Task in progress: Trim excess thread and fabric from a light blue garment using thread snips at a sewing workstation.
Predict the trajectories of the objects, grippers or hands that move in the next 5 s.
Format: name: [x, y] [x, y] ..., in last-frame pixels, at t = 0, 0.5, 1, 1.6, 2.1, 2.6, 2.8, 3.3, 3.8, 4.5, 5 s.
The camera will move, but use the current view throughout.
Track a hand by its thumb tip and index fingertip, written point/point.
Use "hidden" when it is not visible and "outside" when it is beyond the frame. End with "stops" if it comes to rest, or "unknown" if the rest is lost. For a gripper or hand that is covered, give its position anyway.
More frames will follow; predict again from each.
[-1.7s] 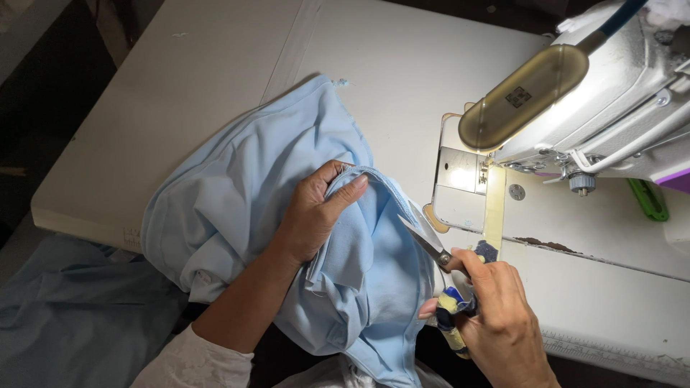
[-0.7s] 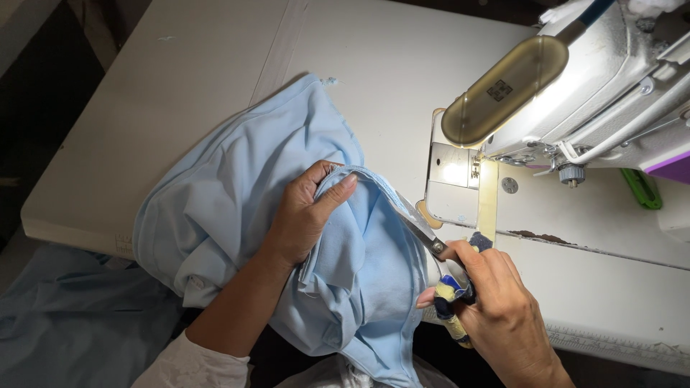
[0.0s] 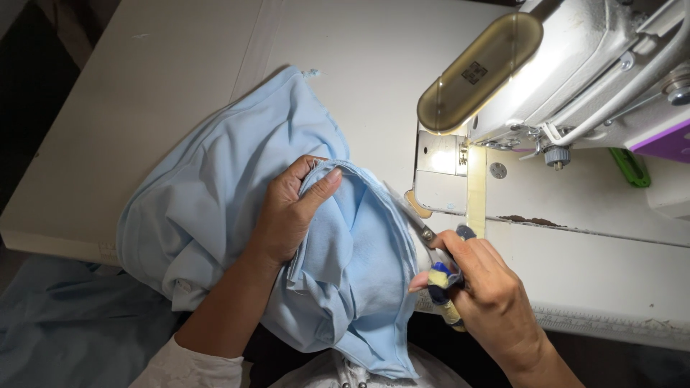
light blue garment: [270, 216] [279, 221] [262, 236] [272, 228] [272, 225] [267, 222] [267, 221] [270, 221] [263, 222] stops
scissors with wrapped blue handles: [432, 241] [441, 249] [462, 284] [467, 264] [466, 267] [460, 264] [460, 262] [453, 262] [473, 261] [448, 254] [450, 250]
left hand: [336, 174]/[338, 178] [356, 227]/[331, 186] [340, 214]/[354, 203] [370, 217]/[377, 205] [369, 219]/[381, 208] [368, 225]/[376, 214] [370, 221]/[380, 206] [372, 221]/[374, 212] [361, 224]/[362, 219] [363, 227]/[363, 207] [367, 236]/[364, 204]
right hand: [410, 284]/[431, 260] [419, 277]/[436, 228] [454, 312]/[454, 268] [466, 304]/[466, 257] [507, 301]/[470, 266] [484, 300]/[460, 263] [495, 298]/[463, 258] [446, 310]/[453, 274] [469, 305]/[471, 251] [447, 301]/[446, 259] [447, 309]/[446, 246]

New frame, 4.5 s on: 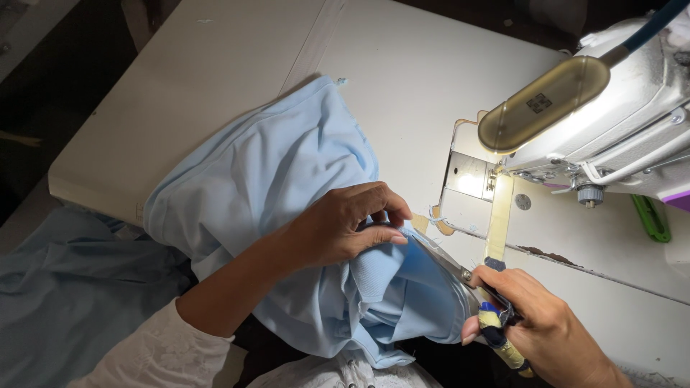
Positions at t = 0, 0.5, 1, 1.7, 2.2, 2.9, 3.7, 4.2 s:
light blue garment: [305, 221] [305, 221] [303, 222] [299, 224] [296, 223] [319, 223] stops
scissors with wrapped blue handles: [472, 281] [474, 279] [470, 271] [470, 258] [459, 265] [507, 285] [492, 298] [504, 296]
left hand: [400, 241]/[405, 222] [402, 250]/[405, 219] [403, 251]/[400, 216] [398, 251]/[394, 203] [383, 284]/[365, 228] [415, 240]/[410, 234] [413, 244]/[413, 231] [411, 245]/[411, 232]
right hand: [465, 328]/[470, 286] [464, 336]/[470, 274] [460, 318]/[472, 278] [516, 285]/[475, 255] [446, 293]/[453, 254] [492, 320]/[500, 274] [504, 345]/[489, 302] [492, 347]/[501, 296]

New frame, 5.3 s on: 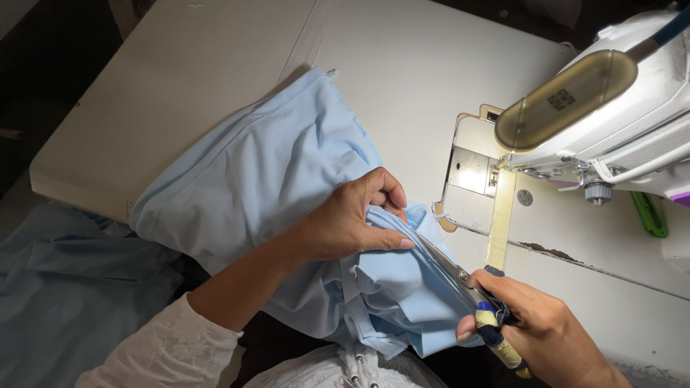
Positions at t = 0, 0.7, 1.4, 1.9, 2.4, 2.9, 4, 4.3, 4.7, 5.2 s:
light blue garment: [307, 210] [307, 212] [312, 211] [313, 213] [316, 214] [312, 214] [301, 211] [303, 211] [299, 221] [296, 226]
scissors with wrapped blue handles: [468, 282] [463, 277] [500, 273] [487, 281] [541, 292] [504, 317] [499, 296] [475, 292] [527, 303] [519, 327]
left hand: [410, 248]/[400, 207] [415, 259]/[406, 217] [412, 247]/[401, 204] [397, 221]/[385, 177] [447, 271]/[457, 238] [448, 261]/[441, 248] [424, 245]/[425, 240] [426, 245]/[423, 239] [414, 211]/[412, 206] [430, 274]/[437, 250]
right hand: [462, 328]/[470, 297] [450, 328]/[464, 288] [480, 324]/[489, 269] [467, 318]/[487, 271] [517, 339]/[538, 283] [492, 361]/[502, 308] [477, 337]/[494, 293] [457, 333]/[475, 300] [499, 351]/[529, 304] [493, 367]/[522, 321]

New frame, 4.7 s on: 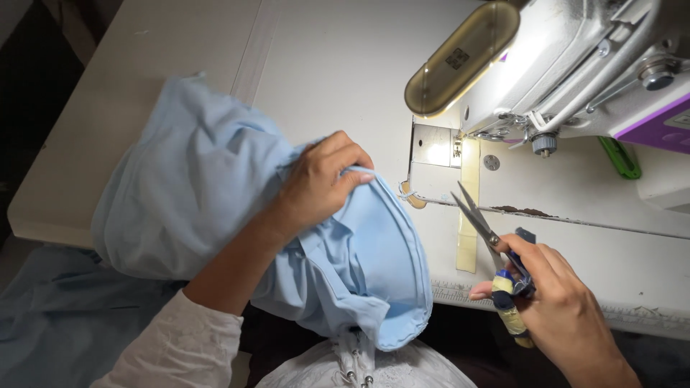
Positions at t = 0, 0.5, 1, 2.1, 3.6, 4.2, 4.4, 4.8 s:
light blue garment: [259, 210] [257, 216] [255, 223] [248, 214] [268, 218] [278, 230] [275, 231] [269, 229]
scissors with wrapped blue handles: [498, 248] [494, 272] [427, 257] [419, 248] [432, 248] [529, 253] [563, 232] [546, 217]
left hand: [370, 178]/[366, 174] [398, 237]/[402, 212] [372, 216]/[382, 200] [369, 214]/[365, 187] [373, 127]/[362, 106] [338, 130]/[341, 115] [337, 129]/[341, 119] [388, 189]/[413, 180]
right hand: [477, 299]/[500, 248] [474, 315]/[496, 266] [409, 300]/[426, 251] [422, 279]/[417, 267] [436, 281]/[431, 243] [508, 291]/[531, 250] [536, 267]/[573, 224] [553, 272]/[558, 217]

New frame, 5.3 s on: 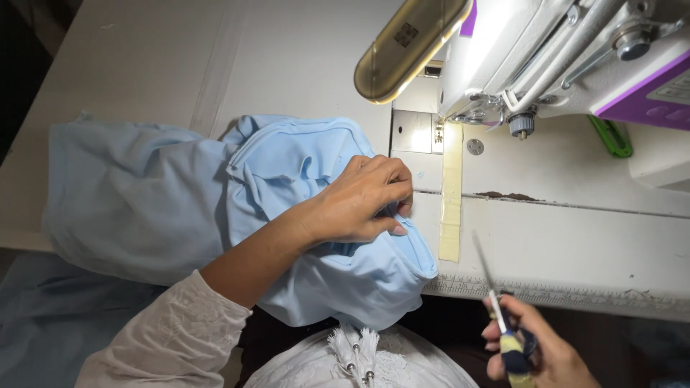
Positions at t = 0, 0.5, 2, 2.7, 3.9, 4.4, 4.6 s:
light blue garment: [248, 210] [255, 202] [265, 196] [255, 199] [238, 216] [233, 215] [227, 213]
scissors with wrapped blue handles: [498, 313] [451, 306] [444, 307] [450, 306] [427, 252] [414, 269] [412, 267]
left hand: [403, 235]/[401, 214] [409, 225]/[400, 212] [411, 236]/[403, 212] [402, 290]/[400, 241] [368, 227]/[356, 203] [368, 233]/[355, 209] [370, 232]/[356, 210]
right hand: [515, 344]/[501, 300] [460, 335]/[440, 308] [444, 335]/[427, 315] [456, 320]/[432, 303] [439, 307]/[433, 250] [420, 313]/[418, 270] [409, 312]/[419, 274]

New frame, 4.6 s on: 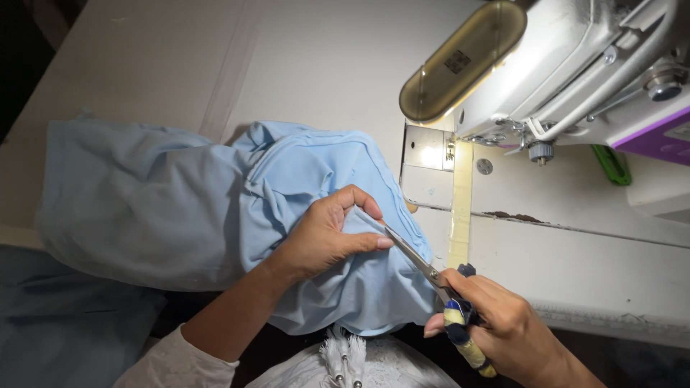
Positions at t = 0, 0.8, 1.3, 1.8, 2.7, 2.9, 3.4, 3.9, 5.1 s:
light blue garment: [246, 216] [248, 213] [251, 213] [253, 215] [251, 224] [237, 224] [245, 226] [243, 222] [264, 241]
scissors with wrapped blue handles: [439, 281] [442, 266] [437, 262] [438, 265] [566, 192] [556, 180] stops
small light blue fabric scrap: hidden hidden hidden hidden hidden hidden [516, 181] [504, 231] [499, 260]
left hand: [389, 244]/[376, 221] [389, 249]/[379, 216] [390, 250]/[381, 215] [388, 252]/[381, 215] [392, 252]/[383, 221] [391, 262]/[378, 235] [359, 275]/[347, 268] [362, 275]/[351, 267] [250, 106]/[264, 77]
right hand: [424, 328]/[437, 290] [436, 330]/[441, 269] [446, 311]/[440, 278] [442, 314]/[433, 276] [573, 235]/[589, 190] [528, 207]/[518, 192] [517, 179]/[523, 173] [494, 249]/[498, 219] [417, 352]/[402, 313]

